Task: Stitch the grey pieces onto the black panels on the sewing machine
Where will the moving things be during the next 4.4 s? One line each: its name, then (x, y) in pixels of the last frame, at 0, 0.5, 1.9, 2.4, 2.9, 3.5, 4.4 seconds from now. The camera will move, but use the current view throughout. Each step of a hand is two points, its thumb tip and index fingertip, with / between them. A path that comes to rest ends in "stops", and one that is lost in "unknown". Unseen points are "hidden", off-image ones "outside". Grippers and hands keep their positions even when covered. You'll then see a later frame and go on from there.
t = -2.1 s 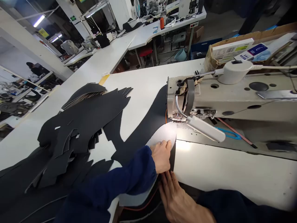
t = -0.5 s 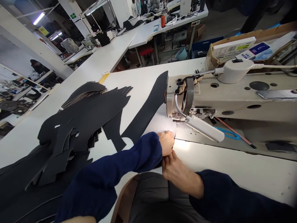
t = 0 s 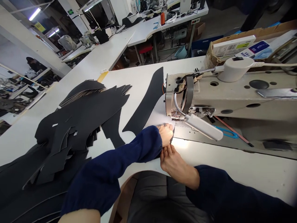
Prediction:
black panel with grey piece: (152, 114) (151, 111) (150, 108) (149, 108) (147, 106) (146, 105) (145, 104)
left hand: (167, 139)/(170, 130) (167, 135)/(170, 129) (170, 133)/(169, 134) (170, 130)/(172, 129) (169, 132)/(172, 130) stops
right hand: (165, 157)/(162, 149) (166, 153)/(163, 151) (165, 147)/(162, 143) (166, 144)/(163, 139) (169, 141)/(167, 136) (171, 138)/(169, 132) (175, 134)/(175, 134)

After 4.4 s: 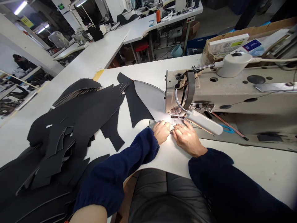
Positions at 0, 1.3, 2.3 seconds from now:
black panel with grey piece: (144, 102) (144, 99) (143, 124)
left hand: (166, 130)/(168, 130) (172, 124)/(171, 124) (164, 167)/(167, 163)
right hand: (174, 131)/(174, 131) (174, 130)/(171, 127) (174, 145)/(176, 132)

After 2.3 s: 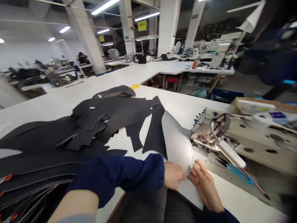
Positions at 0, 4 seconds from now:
right hand: (194, 168)/(195, 160) (182, 178)/(173, 165)

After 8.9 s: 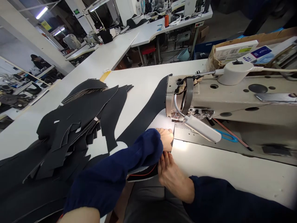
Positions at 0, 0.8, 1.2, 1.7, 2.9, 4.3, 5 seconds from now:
black panel with orange piping: (145, 118) (147, 109) (146, 105) (147, 102) (142, 102) (138, 107) (137, 106)
grey fabric piece: (160, 124) (158, 122) (158, 119) (158, 114) (158, 108) (154, 106) (154, 105)
left hand: (167, 146)/(168, 137) (167, 142)/(168, 138) (168, 137)/(168, 137) (168, 135)/(169, 132) (168, 134)/(169, 134) (163, 137)/(167, 131) (166, 135)/(169, 133)
right hand: (162, 169)/(159, 158) (162, 161)/(160, 155) (162, 154)/(161, 150) (164, 149)/(162, 146) (162, 151)/(162, 151) (172, 139)/(169, 134) (176, 137)/(173, 134)

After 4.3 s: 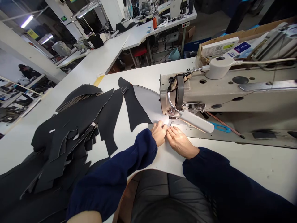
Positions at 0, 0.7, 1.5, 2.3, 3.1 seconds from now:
black panel with orange piping: (135, 108) (134, 107) (134, 105) (129, 105) (130, 105)
grey fabric piece: (151, 105) (150, 105) (150, 101) (147, 100) (148, 99)
left hand: (162, 135)/(165, 129) (165, 132)/(167, 131) (167, 125)/(168, 125) (170, 124)/(170, 126) (168, 122)/(169, 119)
right hand: (171, 136)/(167, 131) (174, 133)/(171, 131) (174, 132)/(171, 130) stops

